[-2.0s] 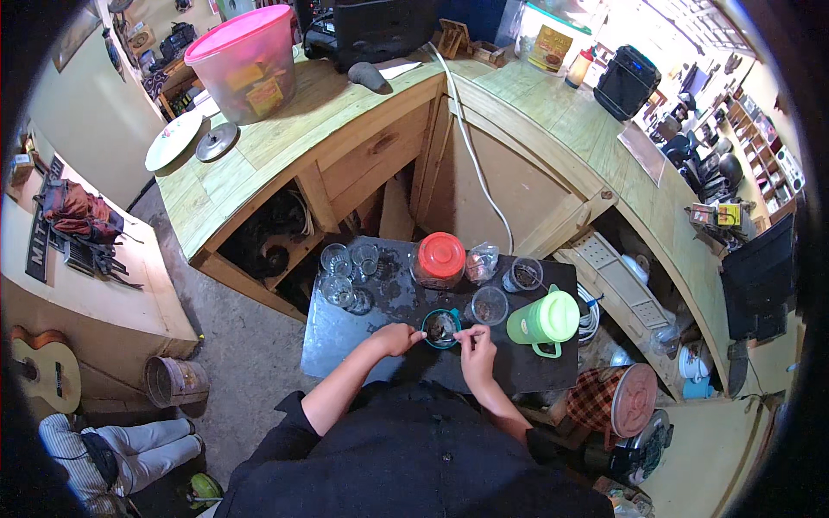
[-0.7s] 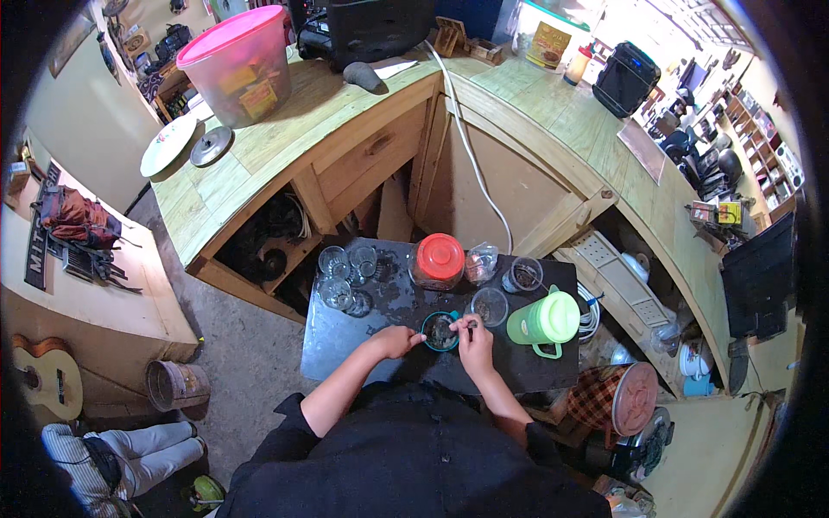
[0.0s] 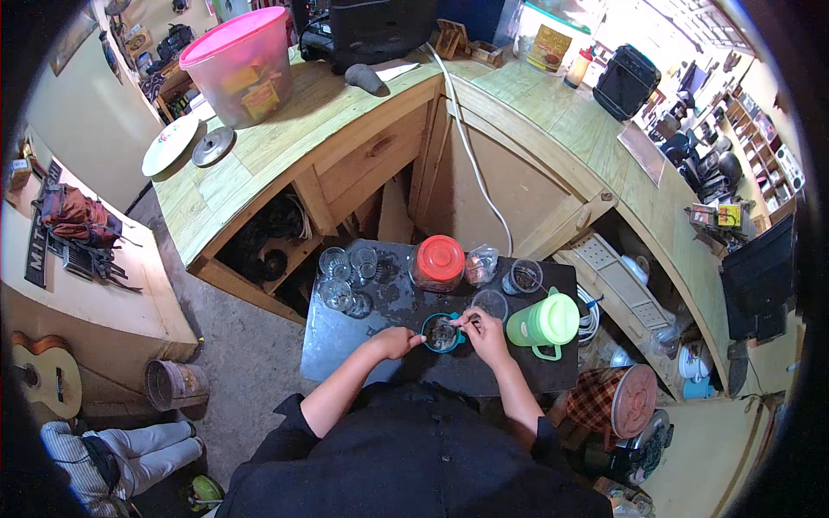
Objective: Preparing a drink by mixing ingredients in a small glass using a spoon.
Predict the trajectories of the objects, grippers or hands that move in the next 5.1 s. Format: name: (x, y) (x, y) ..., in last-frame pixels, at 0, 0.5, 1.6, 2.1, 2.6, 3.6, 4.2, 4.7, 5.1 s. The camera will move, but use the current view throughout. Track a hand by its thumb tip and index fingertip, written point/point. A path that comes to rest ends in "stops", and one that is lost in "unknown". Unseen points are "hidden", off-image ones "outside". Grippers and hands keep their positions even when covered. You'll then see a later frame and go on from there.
metal spoon: (453, 326) (456, 327) (455, 336) (456, 328) (448, 341) (440, 339) (457, 333) stops
right hand: (465, 323)/(464, 319) (467, 318)/(468, 318) (460, 332)/(461, 331) (467, 319)/(474, 318) (453, 338)/(461, 336) (453, 341)/(455, 339) (462, 331)/(464, 327) (465, 327)/(470, 327) (463, 332)/(469, 332)

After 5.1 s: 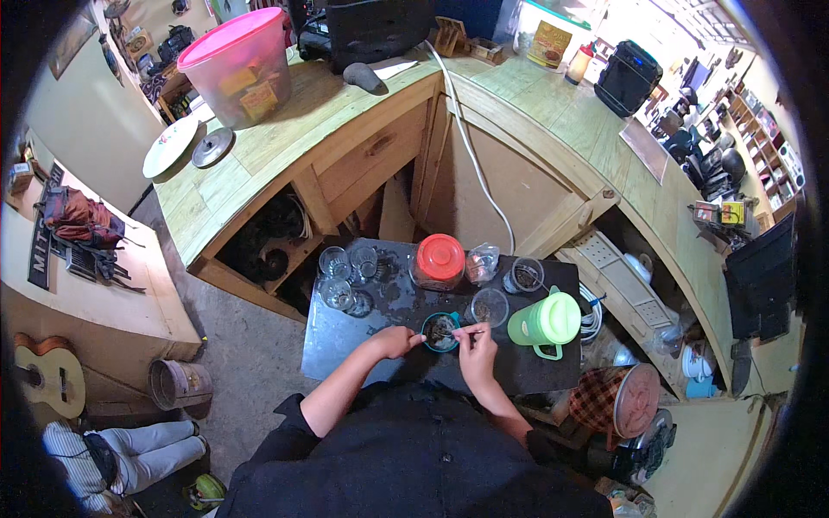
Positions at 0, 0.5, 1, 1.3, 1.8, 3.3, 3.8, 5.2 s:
right hand: (463, 332)/(469, 332) (453, 336)/(460, 337) (463, 333)/(468, 335) (465, 329)/(467, 334) (474, 317)/(474, 322) (472, 329)/(475, 333) (474, 321)/(477, 324) (478, 323)/(481, 327)

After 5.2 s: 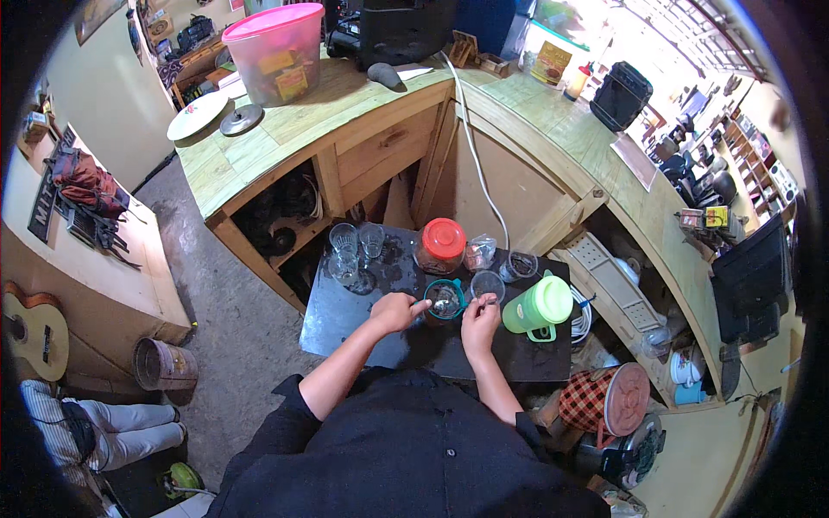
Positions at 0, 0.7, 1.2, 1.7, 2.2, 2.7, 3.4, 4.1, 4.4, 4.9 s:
metal spoon: (464, 303) (470, 300) (465, 297) (466, 298) (455, 323) (458, 319) (445, 326) (451, 321) (452, 321) (458, 315)
left hand: (431, 301)/(409, 315) (435, 309)/(415, 322) (432, 302)/(411, 315) (430, 302)/(410, 315) (428, 313)/(407, 326) stops
right hand: (476, 301)/(479, 305) (483, 290)/(487, 294) (479, 292)/(483, 293) (477, 293)/(481, 296) (460, 334)/(461, 330) (467, 318)/(468, 324) (448, 346)/(448, 342) (454, 331)/(455, 328) (459, 322)/(460, 327) (470, 309)/(472, 314)

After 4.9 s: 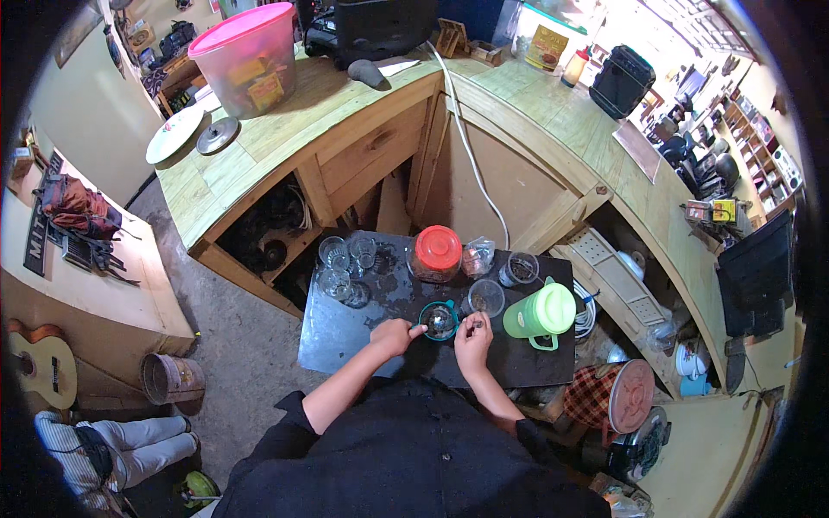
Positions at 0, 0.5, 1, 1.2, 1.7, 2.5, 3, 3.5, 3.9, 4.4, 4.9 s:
metal spoon: (456, 326) (457, 324) (457, 318) (451, 322) (446, 322) (452, 329) (454, 324) (435, 321) hidden hidden hidden
left hand: (427, 327)/(409, 337) (427, 328)/(408, 338) (427, 329)/(408, 338) (427, 329)/(408, 339) (426, 329)/(406, 339) (425, 332)/(404, 342) (425, 330)/(404, 341) (423, 331)/(402, 341) (422, 331)/(404, 339) (417, 333)/(401, 338) (407, 333)/(400, 332)
right hand: (468, 320)/(471, 325) (469, 319)/(471, 322) (470, 307)/(470, 310) (461, 316)/(462, 317) (456, 321)/(456, 320) (458, 325)/(464, 328) (462, 318)/(465, 322) (443, 325)/(441, 322) (432, 332)/(429, 327) (419, 314)/(421, 302) (413, 325)/(413, 318)

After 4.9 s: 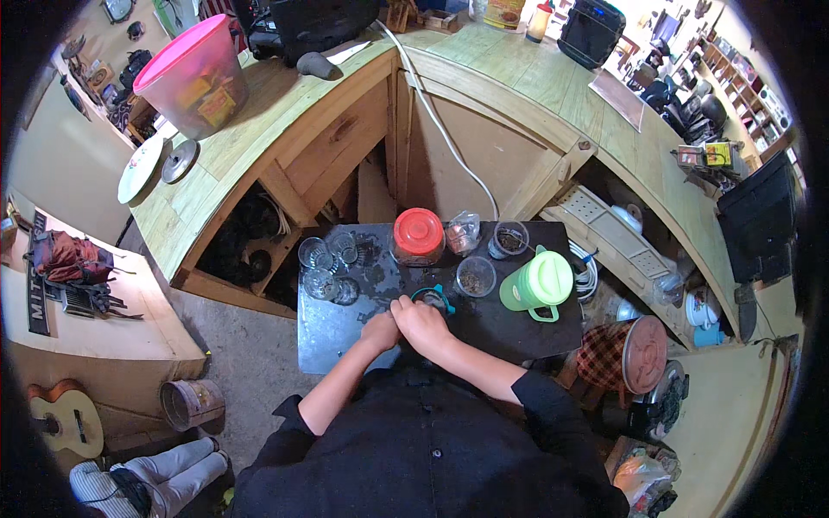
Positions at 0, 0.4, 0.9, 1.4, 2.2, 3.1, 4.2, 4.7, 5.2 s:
metal spoon: hidden hidden hidden hidden (427, 315) hidden hidden (426, 307) (446, 309)
left hand: (404, 322)/(397, 322) (417, 318)/(398, 329) (416, 321)/(397, 323) (410, 324)/(405, 315) (411, 323)/(403, 317) (411, 323)/(405, 313) (412, 322)/(406, 314) (408, 320)/(410, 299) (410, 323)/(412, 290)
right hand: (405, 315)/(403, 308) (406, 292)/(410, 287) (421, 318)/(423, 312) (414, 313)/(411, 309) (430, 336)/(422, 332) (424, 307)/(422, 307) (420, 306)/(417, 303) (417, 326)/(409, 317) (456, 311)/(454, 310)

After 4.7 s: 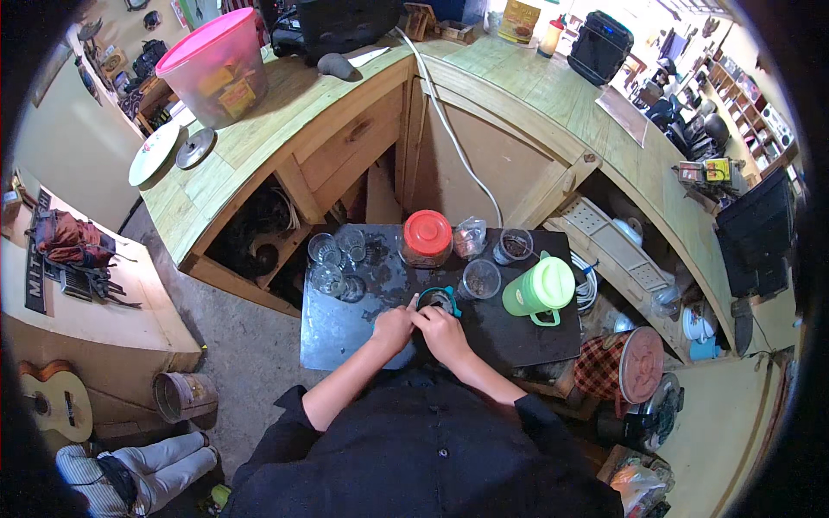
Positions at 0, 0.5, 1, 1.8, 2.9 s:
metal spoon: (431, 306) (451, 309) (447, 316) (440, 300) (439, 312)
left hand: (412, 320)/(415, 299) (413, 322)/(417, 290) (414, 325)/(427, 288) stops
right hand: (422, 324)/(415, 315) (460, 311)/(459, 310) (457, 323)/(456, 321) (451, 314)/(452, 314) (449, 330)/(449, 329)

